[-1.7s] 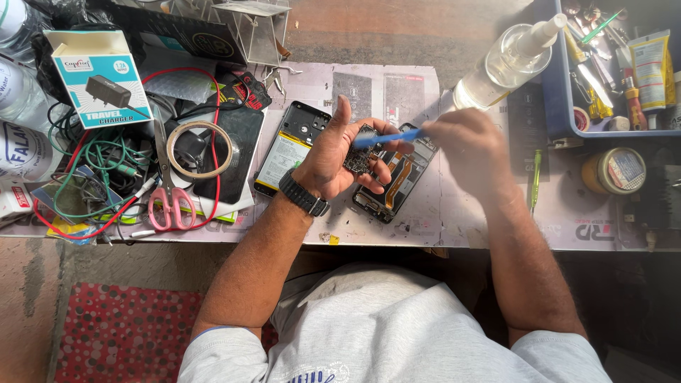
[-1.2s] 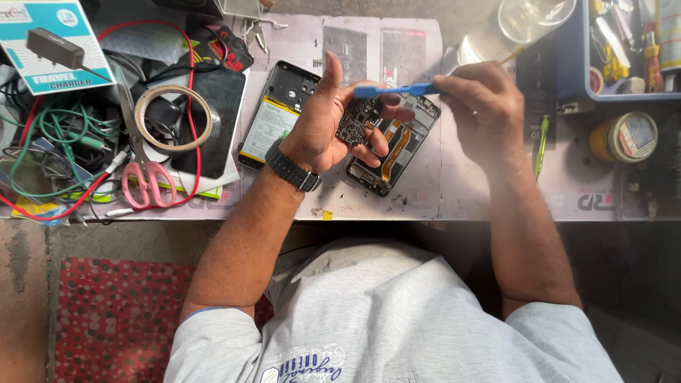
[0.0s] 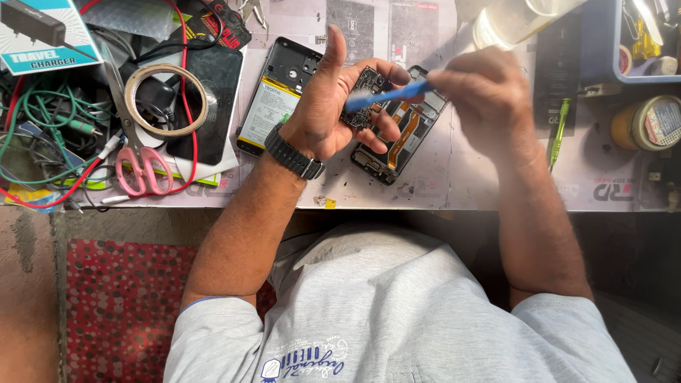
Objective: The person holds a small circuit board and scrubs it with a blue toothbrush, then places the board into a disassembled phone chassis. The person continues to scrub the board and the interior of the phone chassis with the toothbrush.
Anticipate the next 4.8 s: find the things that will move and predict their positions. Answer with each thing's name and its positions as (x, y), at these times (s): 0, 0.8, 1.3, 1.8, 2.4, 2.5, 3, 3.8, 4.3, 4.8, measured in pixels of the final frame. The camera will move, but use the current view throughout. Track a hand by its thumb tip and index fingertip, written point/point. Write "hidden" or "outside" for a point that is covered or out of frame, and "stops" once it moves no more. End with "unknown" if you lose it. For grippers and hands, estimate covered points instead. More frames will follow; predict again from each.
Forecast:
blue toothbrush: (408, 91) (398, 108) (406, 111) (423, 102) (441, 78) (445, 78) (463, 66) (464, 67) (456, 78) (435, 84)
left hand: (321, 26)/(402, 79) (320, 31)/(401, 78) (321, 35)/(399, 79) (330, 34)/(404, 81) (330, 39)/(400, 75) (327, 38)/(403, 78) (327, 36)/(406, 78) (346, 46)/(399, 84) (355, 48)/(398, 85) (339, 35)/(395, 86)
right hand: (431, 86)/(428, 82) (430, 98)/(425, 95) (444, 88)/(434, 93) (460, 86)/(452, 86) (471, 78)/(469, 71) (471, 77)/(468, 69) (493, 71)/(494, 58) (491, 72)/(491, 59) (478, 75)/(479, 68) (465, 80)/(465, 71)

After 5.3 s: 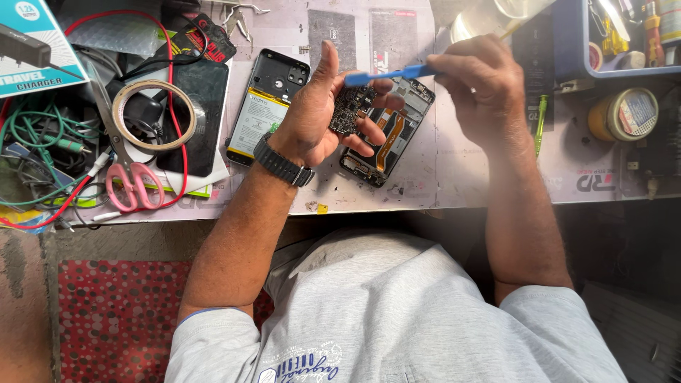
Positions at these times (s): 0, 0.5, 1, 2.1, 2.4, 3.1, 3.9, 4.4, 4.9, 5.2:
blue toothbrush: (409, 72) (410, 73) (384, 106) (386, 100) (400, 78) (427, 82) (385, 107) (409, 72) (396, 89) (398, 94)
left hand: (319, 41)/(390, 87) (309, 43)/(388, 88) (297, 45)/(383, 79) (307, 43)/(386, 82) (306, 40)/(386, 82) (299, 37)/(386, 77) (301, 42)/(382, 81) stops
right hand: (435, 77)/(432, 68) (429, 79)/(427, 72) (407, 100)/(402, 97) (422, 87)/(419, 82) (429, 77)/(427, 69) (451, 83)/(449, 77) (414, 98)/(410, 90) (427, 82)/(425, 77) (422, 91)/(425, 85) (422, 93)/(421, 90)

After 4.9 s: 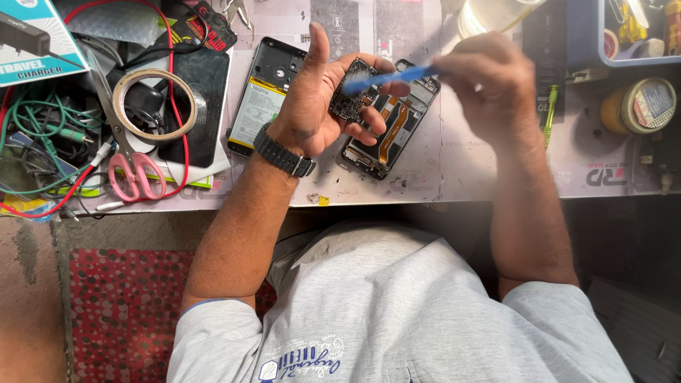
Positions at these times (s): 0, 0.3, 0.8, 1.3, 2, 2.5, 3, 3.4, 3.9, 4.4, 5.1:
small black circuit board: (354, 91) (354, 91) (352, 91) (355, 93) (353, 82) (348, 71) (348, 68) (348, 71) stops
blue toothbrush: (406, 74) (407, 80) (476, 34) (478, 37) (479, 30) (450, 149) (438, 151) (434, 152) (433, 154) (436, 148) (428, 163)
left hand: (305, 26)/(388, 67) (305, 27)/(388, 69) (299, 23)/(382, 60) (302, 25)/(385, 61) (293, 21)/(379, 55) (288, 23)/(363, 49) (291, 18)/(362, 50) (289, 17)/(362, 52) (288, 19)/(365, 53) (296, 21)/(369, 55) (300, 18)/(370, 55)
right hand: (434, 76)/(437, 70) (433, 79)/(433, 75) (492, 51)/(491, 45) (496, 49)/(488, 46) (503, 41)/(492, 38) (437, 122)/(442, 110) (420, 131)/(434, 115) (419, 133)/(435, 117) (417, 135)/(438, 119) (422, 130)/(440, 115) (406, 151)/(410, 122)

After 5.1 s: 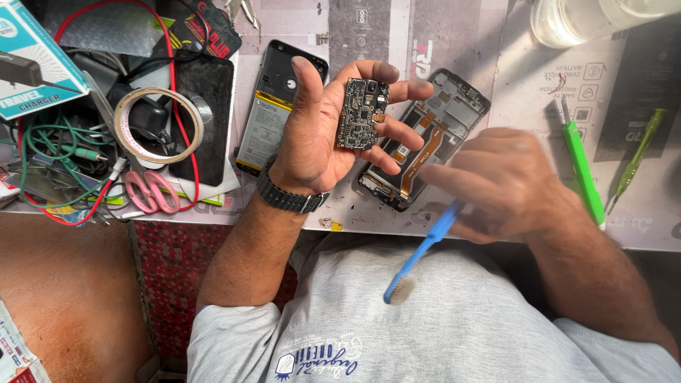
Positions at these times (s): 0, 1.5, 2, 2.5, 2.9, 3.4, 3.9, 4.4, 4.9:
small black circuit board: (362, 114) (364, 121) (382, 130) (387, 135) (383, 121) (385, 123) (390, 118) (394, 121) (398, 124)
blue toothbrush: (442, 226) (643, 221) (617, 196) (622, 200) (495, 223) (477, 213) (491, 203) (487, 183) (491, 164)
left hand: (288, 59)/(390, 79) (290, 95)/(395, 82) (348, 91)/(436, 92) (340, 89)/(439, 99) (317, 54)/(426, 78) (317, 55)/(427, 82) (326, 47)/(433, 78) (339, 58)/(438, 87) (343, 53)/(442, 94)
right hand: (420, 202)/(430, 172) (602, 193)/(538, 135) (599, 175)/(548, 122) (579, 149)/(588, 95) (444, 167)/(443, 172) (426, 165)/(436, 171) (439, 150)/(449, 161) (421, 142)/(439, 138) (450, 130)/(449, 119)

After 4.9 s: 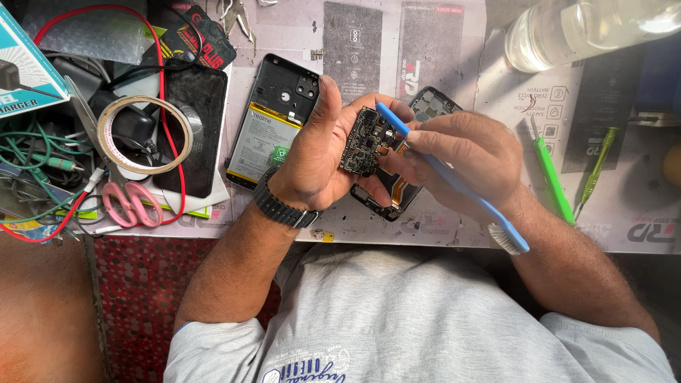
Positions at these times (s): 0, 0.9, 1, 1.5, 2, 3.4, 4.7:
small black circuit board: (368, 141) (367, 141) (364, 141) (361, 139) (362, 141) (363, 142) (347, 116)
blue toothbrush: (452, 179) (437, 195) (437, 198) (469, 205) (454, 197) (482, 180) (484, 195)
left hand: (317, 74)/(406, 115) (317, 78)/(403, 114) (313, 77)/(403, 112) (304, 73)/(400, 104) (309, 77)/(402, 105) (308, 79)/(402, 112) (248, 80)/(372, 75)
right hand: (414, 147)/(413, 138) (374, 169)/(384, 158) (380, 176)/(390, 168) (412, 164)/(416, 170) (381, 159)/(404, 165) (420, 140)/(444, 134) (426, 147)/(437, 153)

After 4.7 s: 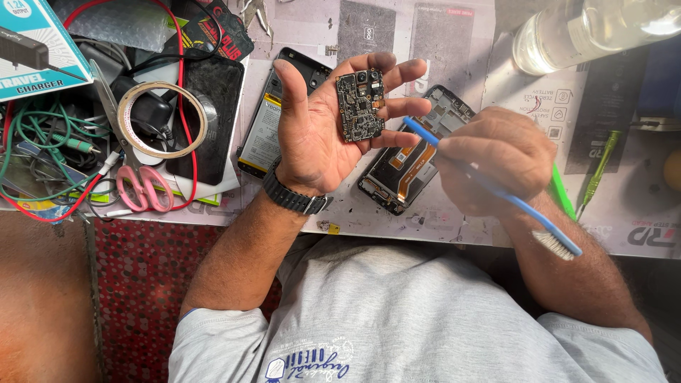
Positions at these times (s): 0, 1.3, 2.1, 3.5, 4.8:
blue toothbrush: (492, 186) (438, 183) (438, 182) (483, 186) (530, 177)
left hand: (269, 65)/(386, 68) (291, 75)/(389, 67) (296, 73)/(395, 76) (289, 72)/(391, 72) (282, 52)/(390, 49)
right hand: (435, 139)/(446, 144) (390, 164)/(396, 158) (390, 166)/(395, 157) (436, 141)/(447, 149) (476, 171)/(457, 163)

